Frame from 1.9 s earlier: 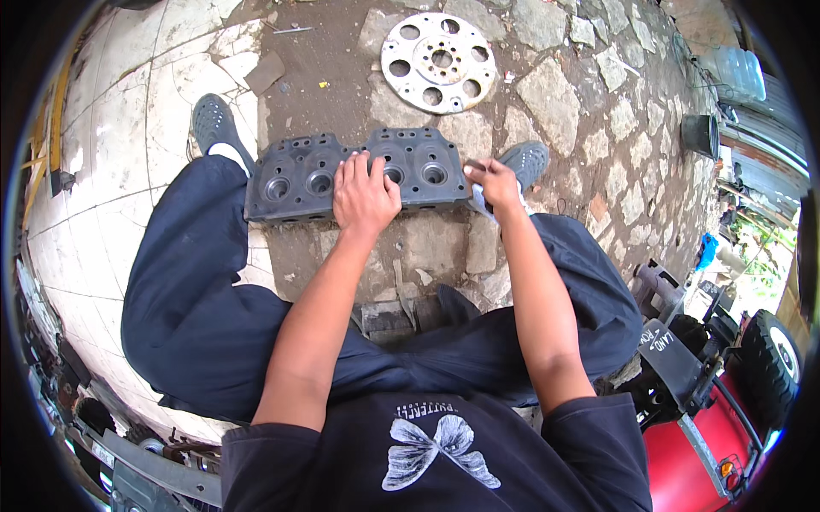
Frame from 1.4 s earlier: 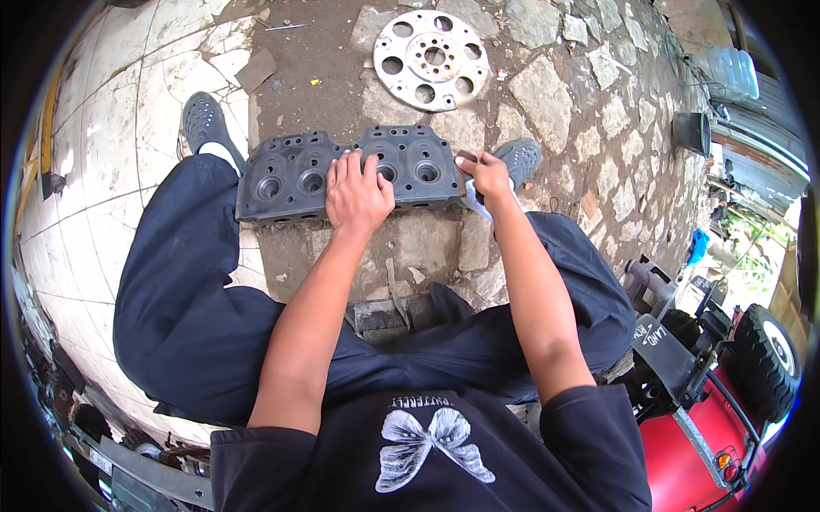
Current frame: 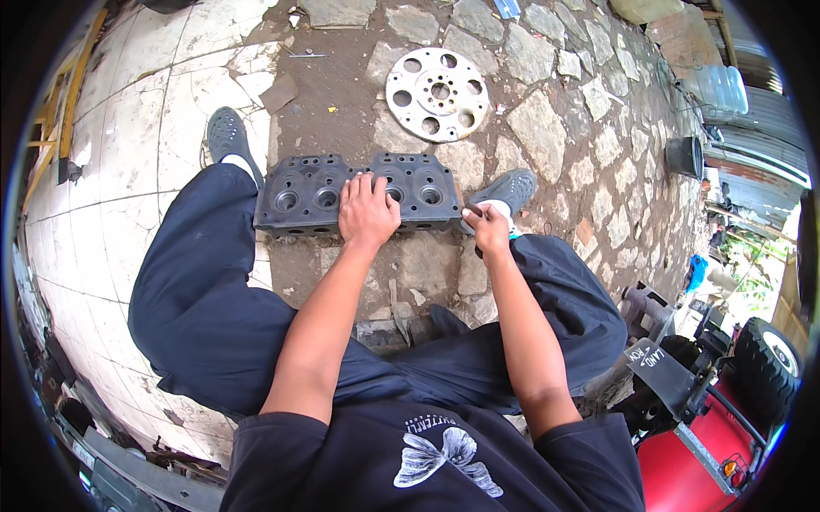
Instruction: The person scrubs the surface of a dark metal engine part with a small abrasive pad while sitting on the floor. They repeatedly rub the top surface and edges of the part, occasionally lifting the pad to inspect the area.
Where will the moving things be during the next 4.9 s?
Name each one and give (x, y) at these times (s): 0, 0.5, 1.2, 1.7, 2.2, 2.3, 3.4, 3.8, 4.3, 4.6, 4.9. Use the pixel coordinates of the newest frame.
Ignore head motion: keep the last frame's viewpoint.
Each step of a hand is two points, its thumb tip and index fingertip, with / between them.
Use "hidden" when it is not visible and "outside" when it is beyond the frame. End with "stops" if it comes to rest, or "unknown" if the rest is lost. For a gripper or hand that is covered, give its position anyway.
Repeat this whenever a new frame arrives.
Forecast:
brown abrasive pad: (473, 210) (467, 213) (368, 321) (379, 317) (381, 206) (380, 204) (362, 183) (359, 177) (357, 164) stops
left hand: (386, 197)/(380, 179) (397, 188)/(387, 174) (349, 305)/(348, 298) (360, 295)/(354, 284) (304, 213)/(298, 210) (298, 199)/(290, 191) (295, 201)/(287, 186) stops
right hand: (463, 211)/(468, 210) (463, 213)/(472, 210) (364, 314)/(360, 299) (377, 324)/(364, 283) (370, 208)/(378, 195) (358, 198)/(366, 184) (360, 195)/(351, 184) (367, 186)/(353, 180) (363, 176)/(353, 169) (363, 177)/(351, 169) (356, 175)/(347, 169)

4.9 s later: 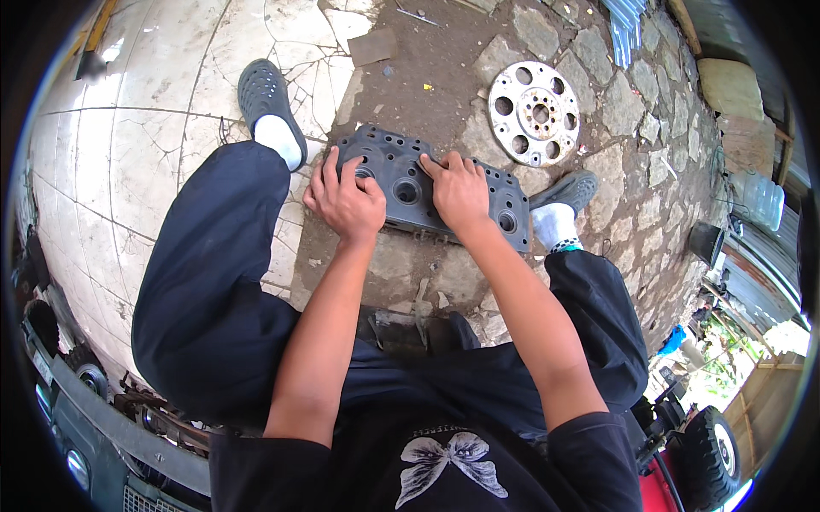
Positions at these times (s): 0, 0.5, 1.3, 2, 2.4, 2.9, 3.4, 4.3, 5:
brown abrasive pad: (434, 160) (431, 148) (433, 161) (432, 158) (433, 149) (427, 147) (423, 147) hidden (426, 297)
left hand: (358, 178)/(357, 159) (357, 182)/(358, 161) (358, 183)/(358, 165) (359, 184)/(359, 166) (360, 184)/(360, 166) (359, 185)/(360, 168) (359, 183)/(361, 165) (365, 174)/(368, 160) (418, 286)/(415, 273)
right hand: (435, 169)/(424, 157) (436, 159)/(425, 147) (440, 172)/(424, 159) (440, 169)/(425, 154) (439, 161)/(424, 147) (434, 162)/(420, 149) (429, 158)/(414, 143) (419, 151)/(413, 144) (423, 291)/(430, 275)

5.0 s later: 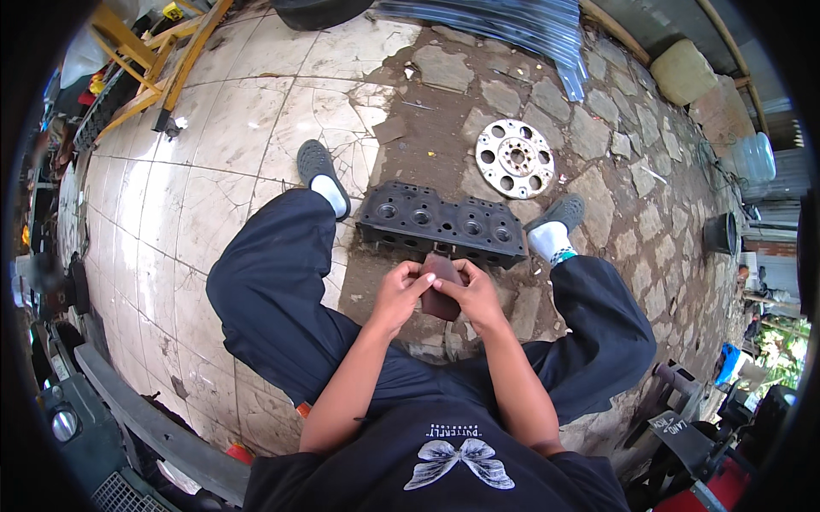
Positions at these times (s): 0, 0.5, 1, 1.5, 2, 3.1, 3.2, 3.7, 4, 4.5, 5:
brown abrasive pad: (441, 287) (463, 285) (461, 280) (453, 289) (442, 294) (419, 240) (411, 231) (384, 203) (390, 196) (387, 210) (391, 196)
left hand: (432, 274)/(430, 269) (453, 280)/(453, 272) (450, 278)/(450, 266) (438, 270)/(437, 263) (439, 273)/(438, 259) (352, 225)/(348, 218) (357, 227)/(355, 222) (376, 231)/(367, 230) stops
right hand: (437, 280)/(442, 271) (466, 275)/(459, 254) (476, 260)/(464, 247) (445, 289)/(446, 269) (433, 291)/(432, 266) (416, 250)/(415, 228) (395, 236)/(392, 221) (384, 218)/(380, 207) (388, 212)/(385, 200) (390, 222)/(383, 211) (394, 214)/(386, 204)

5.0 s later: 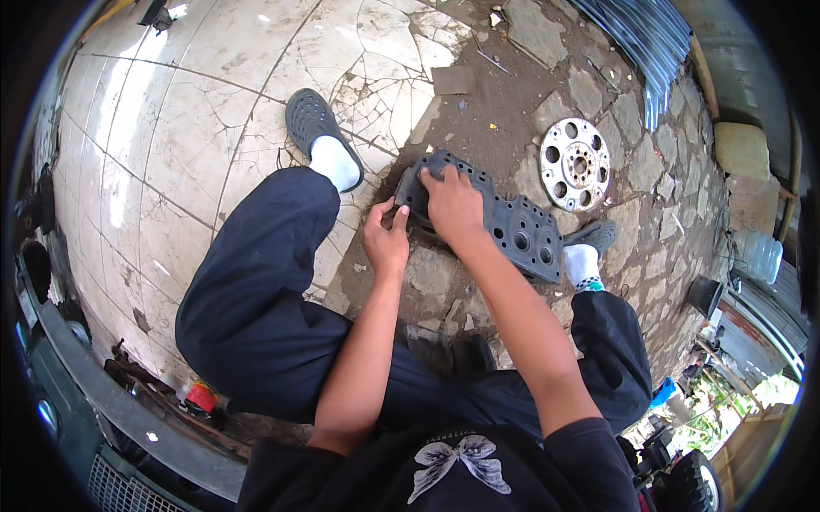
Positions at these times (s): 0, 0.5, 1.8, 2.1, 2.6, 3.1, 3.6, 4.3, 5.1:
brown abrasive pad: (434, 168) (433, 163) (443, 157) stops
right hand: (433, 193)/(424, 174) (428, 190)/(417, 174) (435, 168)/(438, 159) (438, 164)/(439, 157) (437, 168)/(436, 158) (438, 170)/(439, 162) (438, 162)/(438, 154) stops

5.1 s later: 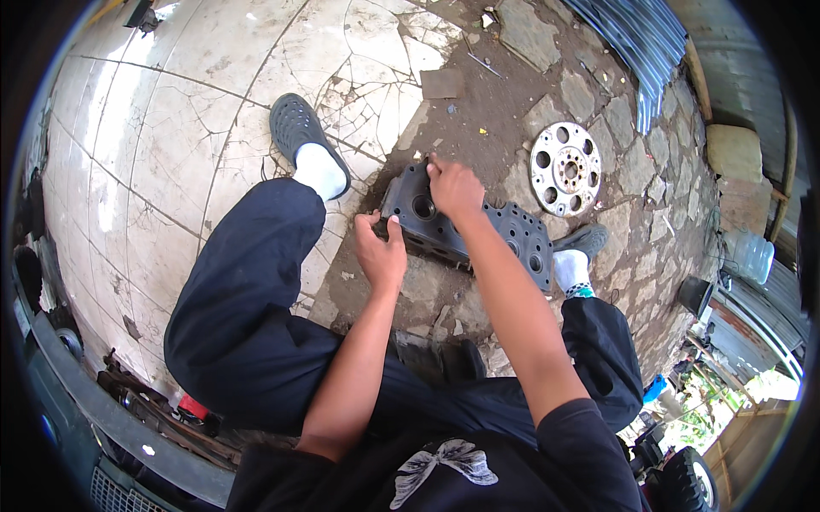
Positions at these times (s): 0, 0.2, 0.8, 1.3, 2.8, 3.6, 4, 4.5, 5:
brown abrasive pad: (433, 161) (432, 166) (407, 199) (422, 189) (513, 286) (464, 245) (462, 240) (460, 233) (458, 226)
left hand: (392, 218)/(376, 219) (393, 219)/(376, 218) (388, 218)/(376, 219) (384, 215)/(379, 207) (468, 264)/(466, 245) (405, 194)/(388, 170) (403, 193)/(388, 169) (401, 194)/(386, 170) (385, 177)/(378, 172)
right hand: (427, 167)/(430, 158) (427, 171)/(428, 161) (403, 207)/(404, 191) (409, 210)/(409, 193) (507, 280)/(510, 264) (439, 275)/(473, 224) unknown

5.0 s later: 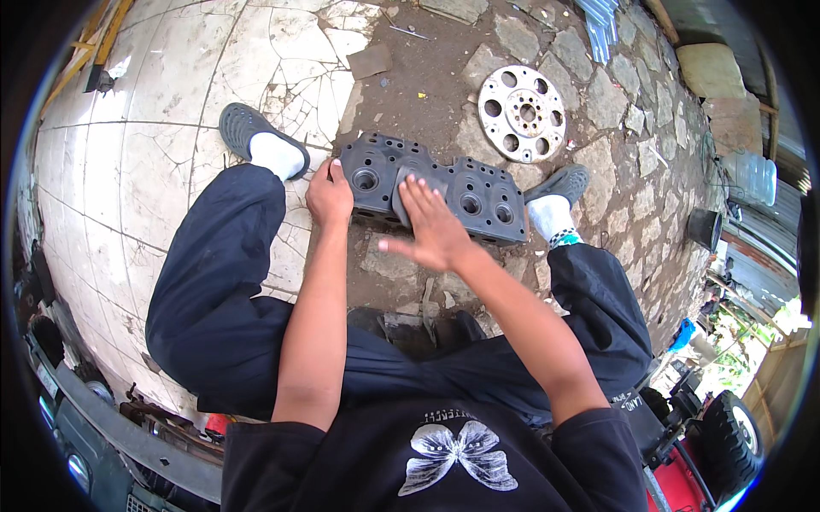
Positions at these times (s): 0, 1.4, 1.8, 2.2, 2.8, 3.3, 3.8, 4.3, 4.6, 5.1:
brown abrasive pad: (413, 192) (397, 166) (384, 177) (383, 187) (385, 160) (386, 165) (394, 209) (446, 172) (419, 190) (416, 200)
left hand: (335, 161)/(331, 159) (337, 160)/(341, 156) (334, 161)/(340, 156) (332, 162)/(337, 157) (331, 161)/(334, 158) (326, 161)/(326, 159) (326, 161)/(326, 159) (332, 157)/(332, 157) (329, 158)/(330, 158) (340, 160)/(314, 146)
right hand: (379, 237)/(411, 175) (364, 221)/(395, 158) (353, 230)/(384, 166) (360, 228)/(384, 170) (354, 202)/(383, 155) (348, 203)/(383, 156) (374, 251)/(398, 188) (406, 207)/(439, 163) (388, 228)/(420, 173) (426, 210)/(422, 194)

